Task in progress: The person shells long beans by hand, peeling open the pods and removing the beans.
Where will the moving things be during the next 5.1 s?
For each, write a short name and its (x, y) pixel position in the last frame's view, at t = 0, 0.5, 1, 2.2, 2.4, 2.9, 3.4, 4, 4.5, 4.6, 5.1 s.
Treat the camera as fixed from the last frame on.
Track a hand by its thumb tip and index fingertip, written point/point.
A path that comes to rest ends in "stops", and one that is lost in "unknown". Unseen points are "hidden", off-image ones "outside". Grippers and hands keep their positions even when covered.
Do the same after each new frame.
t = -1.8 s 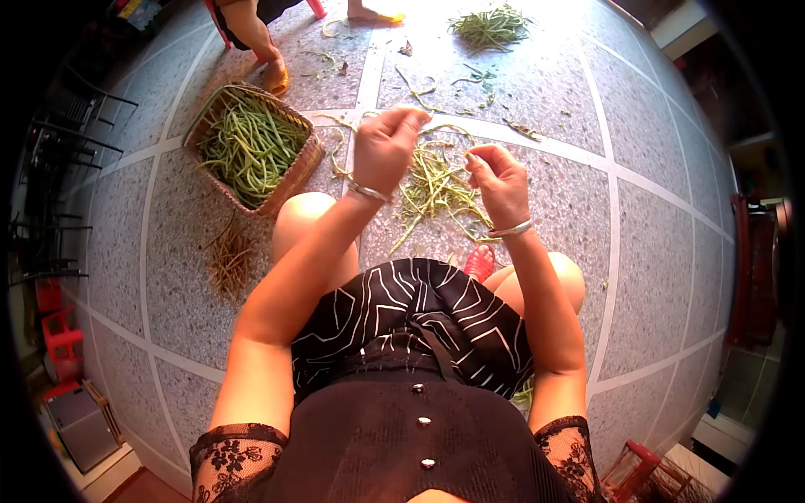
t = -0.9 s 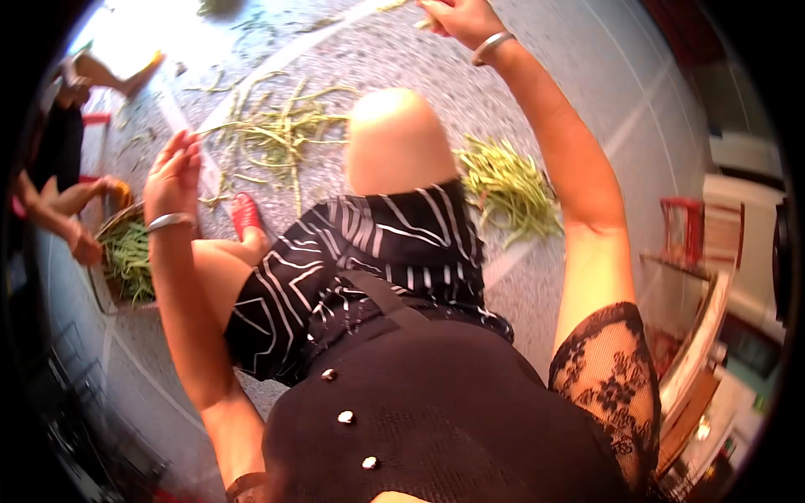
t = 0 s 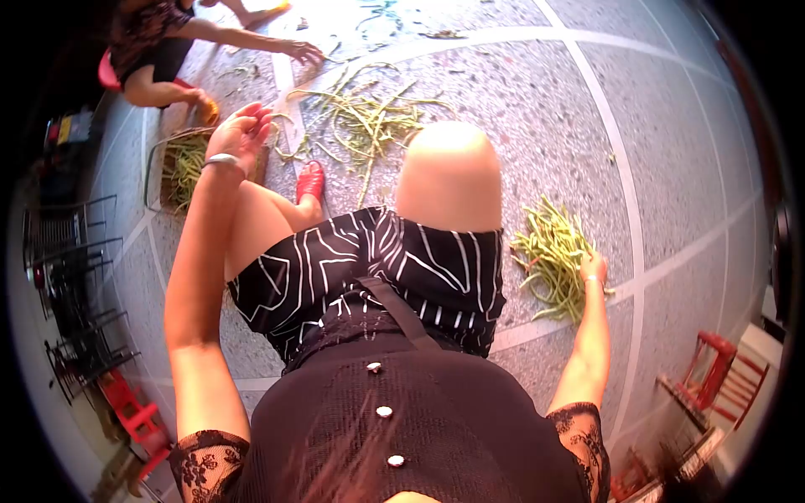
short pale green bean pod: hidden hidden hidden hidden hidden hidden hidden (334, 80) (312, 92) (305, 99) (300, 113)
left hand: (254, 121)/(258, 106) (228, 137)/(230, 120) (215, 148)/(216, 131) (219, 131)/(224, 121) (220, 131)/(228, 120) (203, 116)/(211, 105) (292, 146)/(298, 134) (300, 143)/(306, 135) (299, 121)/(305, 118) (298, 113)/(306, 114) (299, 118)/(304, 123)
right hand: (586, 255)/(589, 251) (569, 227)/(572, 223) (540, 203)/(546, 200) (530, 169)/(532, 161) (512, 129)/(511, 124) (437, 78)/(437, 81) (367, 88)/(372, 89) (338, 81)/(333, 81) (312, 87)/(312, 90) (305, 91)/(306, 94) (301, 108)/(301, 113)

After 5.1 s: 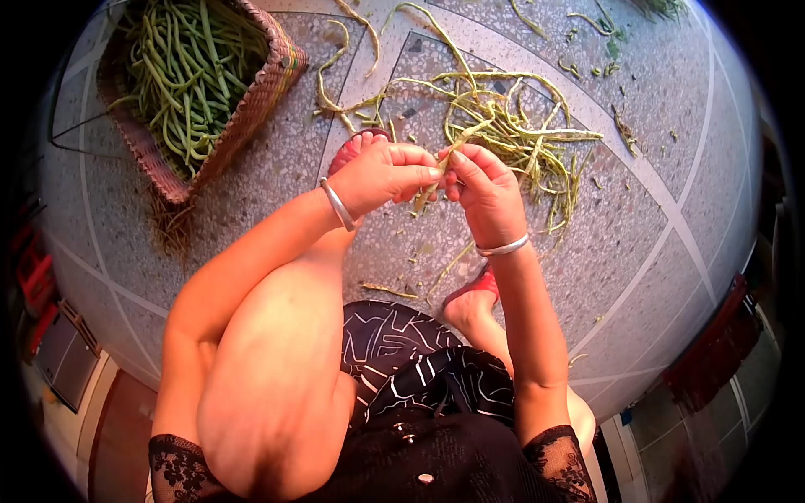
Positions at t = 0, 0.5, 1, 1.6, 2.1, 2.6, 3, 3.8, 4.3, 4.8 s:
short pale green bean pod: (445, 158) (433, 175) (427, 169) (389, 151) (375, 136) hidden hidden (362, 103) (371, 111) (378, 135)
curved yellow-green long bean: (320, 73) (320, 73) (320, 73) (320, 73) (320, 73) (319, 76) (336, 63) (360, 70) (383, 92) (397, 111)
left hand: (438, 173)/(436, 186) (438, 156)/(439, 153) (424, 169)/(424, 165) (400, 111)/(404, 113) (355, 97)/(376, 100) (320, 95)/(315, 105) (342, 81)/(336, 87) (386, 97)/(388, 100) (395, 109)/(403, 111) (403, 138)/(404, 128)
right hand: (458, 157)/(444, 154) (435, 175)/(435, 174) (448, 178)/(441, 166) (444, 163)/(439, 160) (432, 181)/(431, 172) (403, 158)/(403, 152) (412, 159)/(409, 151) (422, 155)/(424, 148) (434, 164)/(436, 159) (433, 151)/(430, 143)

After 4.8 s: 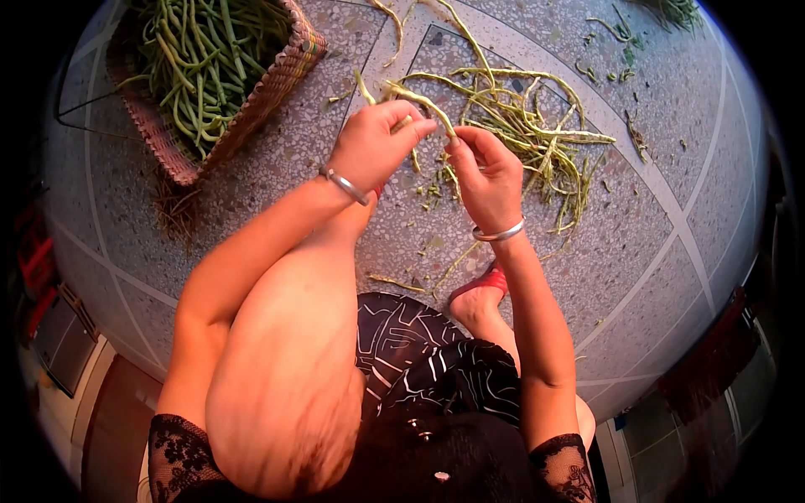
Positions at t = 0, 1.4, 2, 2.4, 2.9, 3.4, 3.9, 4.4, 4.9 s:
short pale green bean pod: (400, 123) hidden hidden hidden (374, 74) (381, 78) (346, 49) stops
curved yellow-green long bean: (421, 101) (371, 174) (461, 154) (453, 141) (422, 136) (416, 141) (422, 151) (456, 165) (363, 95)
left hand: (426, 128)/(427, 118) (426, 101)/(430, 99) (450, 166)/(445, 158) (447, 135)/(451, 133) (397, 67)/(413, 76) (404, 70)/(419, 81) (380, 50)/(394, 54) (449, 158)/(447, 152) (378, 44)/(388, 53)
right hand: (456, 143)/(453, 135) (488, 154)/(478, 147) (468, 166)/(469, 162) (479, 146)/(469, 144) (484, 185)/(484, 176) (469, 149)/(459, 136) (454, 180)/(454, 167) (467, 169)/(470, 159) (486, 161)/(484, 150)

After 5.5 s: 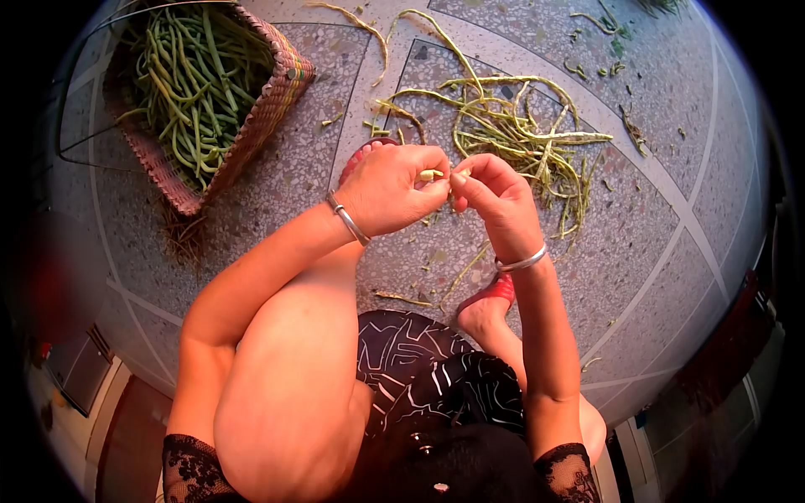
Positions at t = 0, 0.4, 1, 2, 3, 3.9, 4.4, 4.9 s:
short pale green bean pod: hidden hidden (372, 149) (445, 144) (466, 155) (572, 310) hidden hidden
curved yellow-green long bean: (440, 175) (421, 157) (392, 139) (452, 143) (471, 154) (571, 306) hidden hidden
pale mature long bean pod: (546, 148) (546, 148) (546, 148) (546, 148) (546, 148) (546, 148) (546, 148) (542, 175)
left hand: (439, 182)/(436, 181) (426, 151)/(429, 159) (377, 99)/(393, 113) (461, 158)/(465, 154) (480, 184)/(471, 154) (438, 164)/(433, 148) (439, 162)/(437, 153) (452, 171)/(458, 166)
right hand: (461, 176)/(458, 173) (454, 166)/(452, 163) (478, 170)/(478, 158) (440, 170)/(447, 147) (455, 169)/(454, 161) (575, 320)/(573, 316) (557, 193)/(559, 192) (544, 183)/(542, 183)

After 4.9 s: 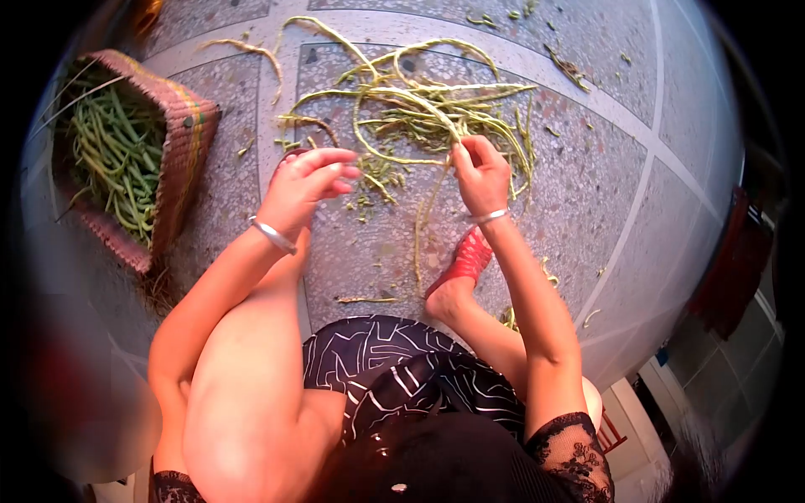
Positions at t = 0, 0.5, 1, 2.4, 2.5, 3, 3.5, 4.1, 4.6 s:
pale mature long bean pod: (453, 138) (353, 154) (353, 156) (364, 163) (364, 162) (360, 159) (356, 162) (350, 168) (355, 172)
left hand: (340, 166)/(352, 157) (350, 157)/(359, 155) (350, 172)/(350, 173) (360, 183)/(357, 190) (358, 184)/(356, 188) (358, 173)/(356, 172) (356, 179)/(348, 180) (359, 177)/(348, 189) (349, 169)/(357, 173)
right hand: (457, 146)/(456, 148) (367, 187)/(369, 185) (365, 169)/(364, 165) (365, 161)/(365, 160) (366, 163)/(364, 159) (365, 167)/(362, 166) (365, 173)/(360, 178) (362, 179)/(362, 185) (370, 183)/(372, 190)

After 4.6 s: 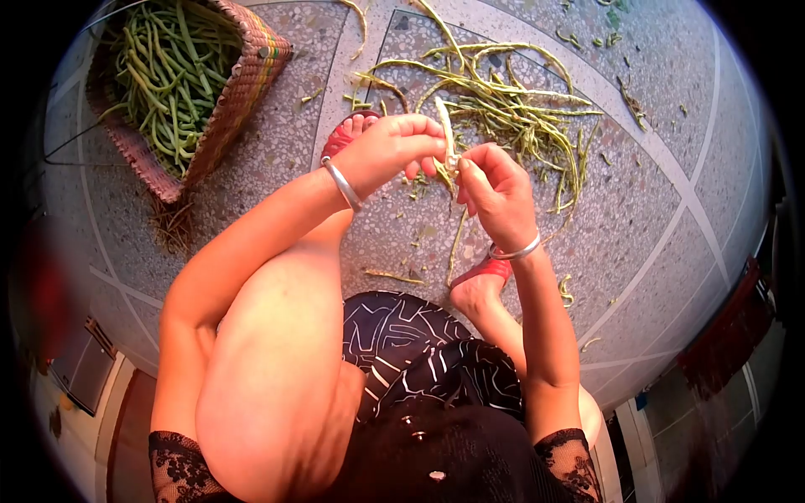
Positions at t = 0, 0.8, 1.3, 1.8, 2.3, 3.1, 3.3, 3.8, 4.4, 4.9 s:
pale mature long bean pod: (449, 148) (443, 151) (445, 153) (450, 165) (449, 163) (444, 167) (444, 164) (439, 167) (464, 148) (445, 150)
left hand: (447, 143)/(449, 149) (443, 155)/(428, 153) (441, 155)/(425, 154) (457, 158)/(445, 163) (446, 152)/(447, 158) (448, 146)/(445, 149) (450, 145)/(444, 150) (447, 151)/(449, 150) (436, 178)/(445, 166) (448, 168)/(437, 174)
right hand: (462, 164)/(459, 170) (454, 147)/(455, 143) (455, 151)/(454, 149) (462, 154)/(456, 155) (459, 160)/(457, 164) (454, 158)/(448, 160) (458, 156)/(448, 159) (454, 155)/(447, 161) (503, 122)/(489, 125) (456, 160)/(451, 158)

